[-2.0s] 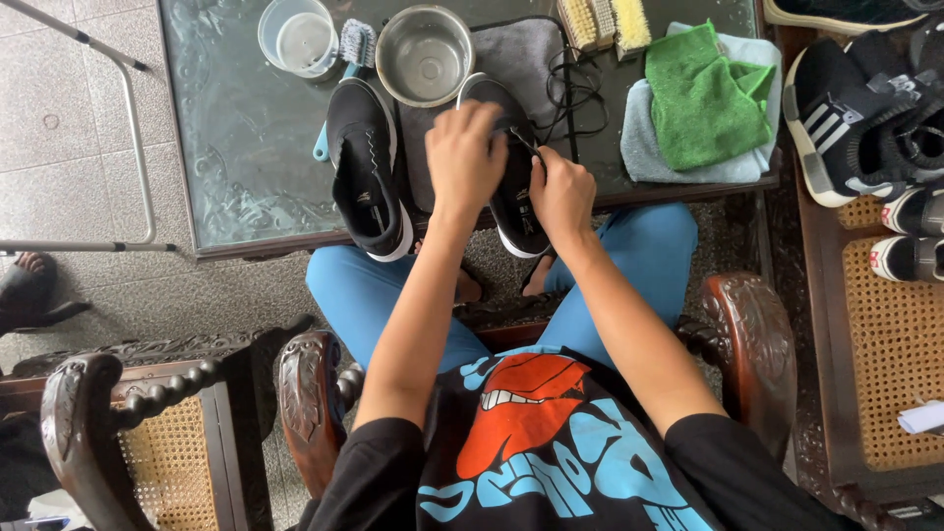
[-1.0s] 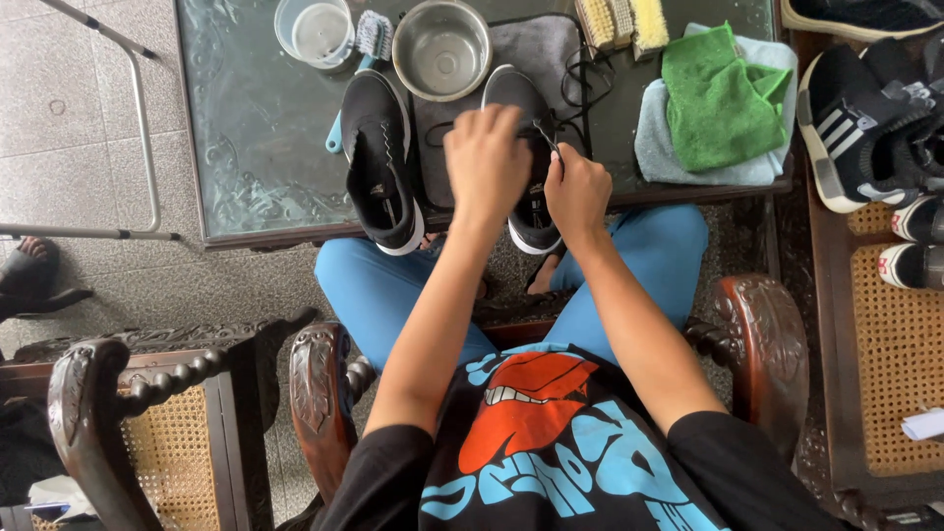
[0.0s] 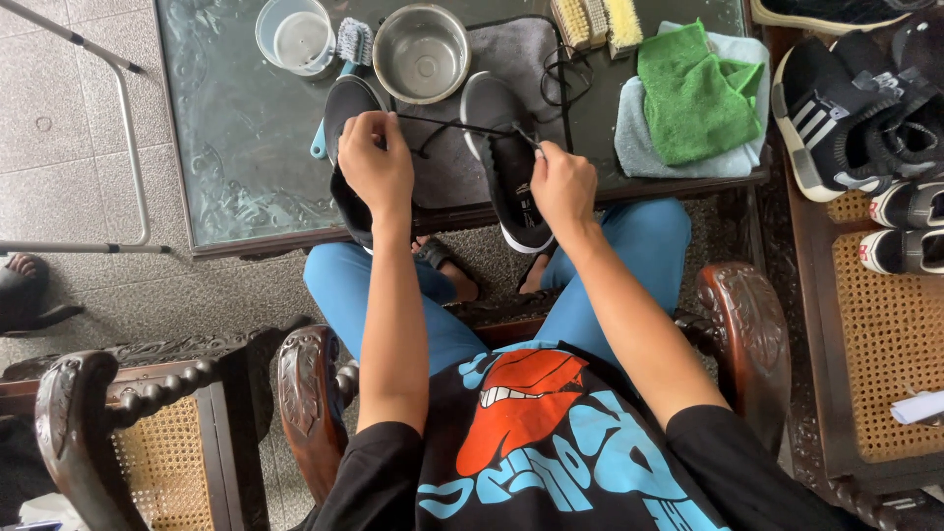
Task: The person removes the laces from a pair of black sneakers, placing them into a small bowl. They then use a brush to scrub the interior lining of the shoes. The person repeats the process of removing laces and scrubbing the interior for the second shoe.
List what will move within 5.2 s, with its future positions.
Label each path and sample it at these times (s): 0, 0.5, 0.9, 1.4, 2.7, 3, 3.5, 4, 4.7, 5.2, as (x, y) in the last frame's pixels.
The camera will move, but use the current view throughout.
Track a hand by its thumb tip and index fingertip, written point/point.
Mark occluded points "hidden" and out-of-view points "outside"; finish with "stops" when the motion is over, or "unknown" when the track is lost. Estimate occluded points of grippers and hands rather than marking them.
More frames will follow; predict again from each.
black shoelace: (494, 131) (530, 127) (501, 129) (484, 135) (492, 135) (542, 115) (533, 132) (500, 134) (502, 136) (528, 118)
left hand: (388, 120)/(391, 125) (512, 143)/(515, 140) (476, 155)/(470, 156) (490, 157)/(479, 148) (485, 165)/(487, 151) (484, 168)/(485, 156) (487, 171)/(487, 152) (490, 161)/(489, 155) (484, 163)/(480, 147) (483, 163)/(481, 149)
right hand: (543, 157)/(541, 148) (539, 158)/(539, 148) (544, 156)/(543, 148) (497, 135)/(501, 137) (503, 126)/(502, 132) (606, 87)/(599, 79) (546, 117)/(540, 121) (499, 137)/(496, 128) (501, 134)/(507, 137) (525, 116)/(525, 99)

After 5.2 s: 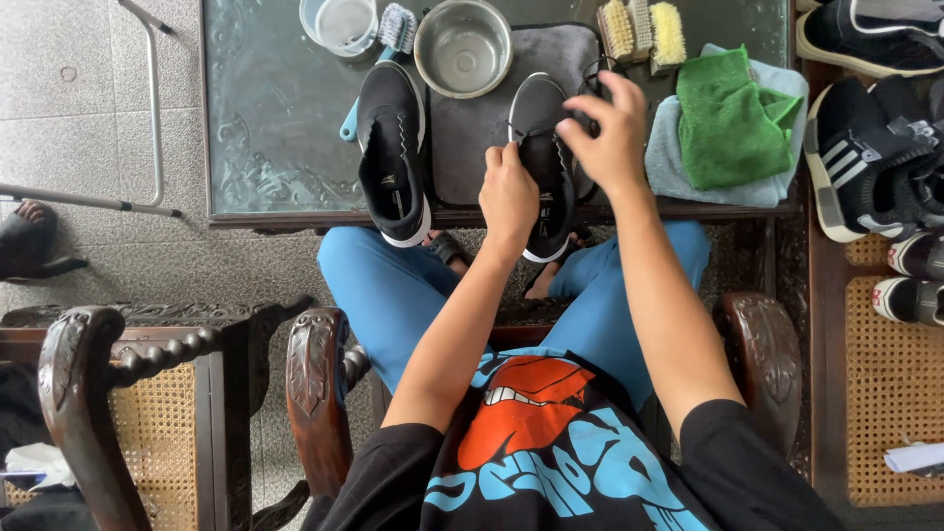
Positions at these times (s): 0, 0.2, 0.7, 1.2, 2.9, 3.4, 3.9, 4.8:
black shoelace: (568, 124) (609, 114) (608, 126) (619, 112) (356, 225) (266, 211) (487, 163) (518, 148)
left hand: (516, 163)/(515, 149) (518, 160)/(514, 147) (506, 161)/(505, 146) (561, 158)/(553, 147) (42, 386)/(137, 346) outside/(77, 366) (558, 142)/(553, 135) (505, 101)/(508, 108)
right hand: (566, 121)/(567, 104) (534, 132)/(536, 134) (665, 120)/(673, 93) (579, 142)/(573, 125) (588, 184)/(593, 159) (586, 178)/(586, 150) (584, 155)/(589, 140) (564, 146)/(576, 112)

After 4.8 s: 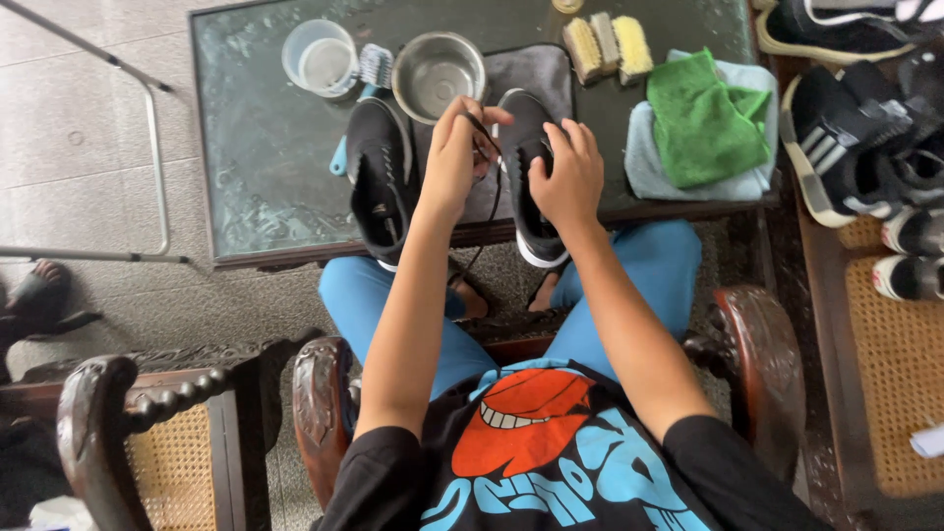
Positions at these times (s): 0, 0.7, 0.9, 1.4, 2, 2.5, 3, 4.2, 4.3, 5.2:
black shoelace: (491, 165) (362, 165) (380, 120) (363, 129) (344, 130) (280, 89) (307, 61) (315, 63) (317, 60) (300, 62)
left hand: (474, 122)/(477, 129) (398, 242)/(324, 126) (379, 159)/(407, 180) (250, 68)/(288, 113) (280, 115)/(288, 97) (269, 106)/(288, 127) (301, 52)/(314, 64) (331, 100)/(329, 101) (332, 107)/(335, 112) (219, 46)/(237, 54)
right hand: (540, 159)/(547, 125) (323, 122)/(389, 161) outside/(413, 27) (425, 93)/(432, 131) (333, 83)/(378, 104) (258, 58)/(285, 80) (302, 69)/(278, 46) (335, 88)/(350, 81) (344, 79)/(352, 79) (282, 20)/outside

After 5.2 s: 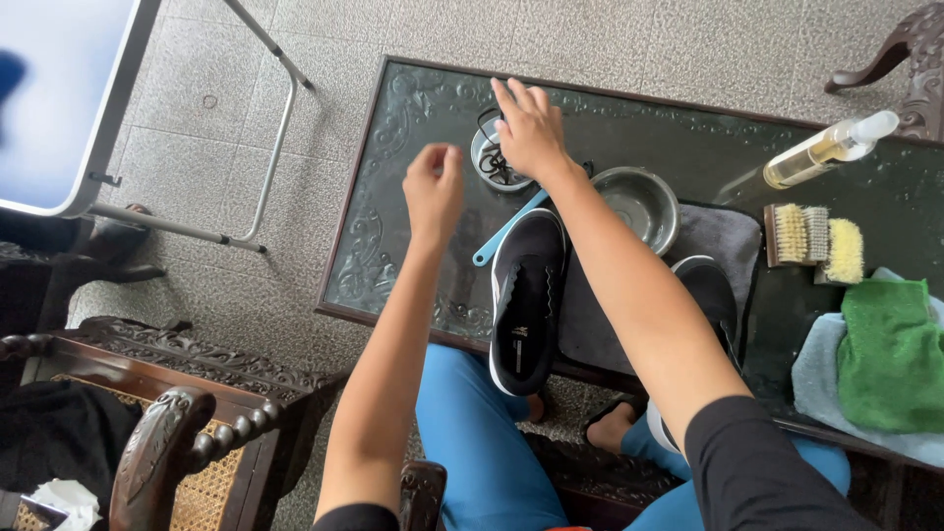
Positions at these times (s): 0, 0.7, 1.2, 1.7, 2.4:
black shoelace: (496, 159) (502, 165) (499, 166) (494, 170) (514, 174)
left hand: (453, 151)/(460, 157) (567, 318)/(558, 325) (573, 388)/(553, 388) (567, 376)/(557, 370) (482, 282)/(474, 268)
right hand: (500, 120)/(495, 80) (526, 142)/(502, 139) (511, 153)/(519, 168) (517, 164)/(495, 168) (729, 336)/(720, 361)

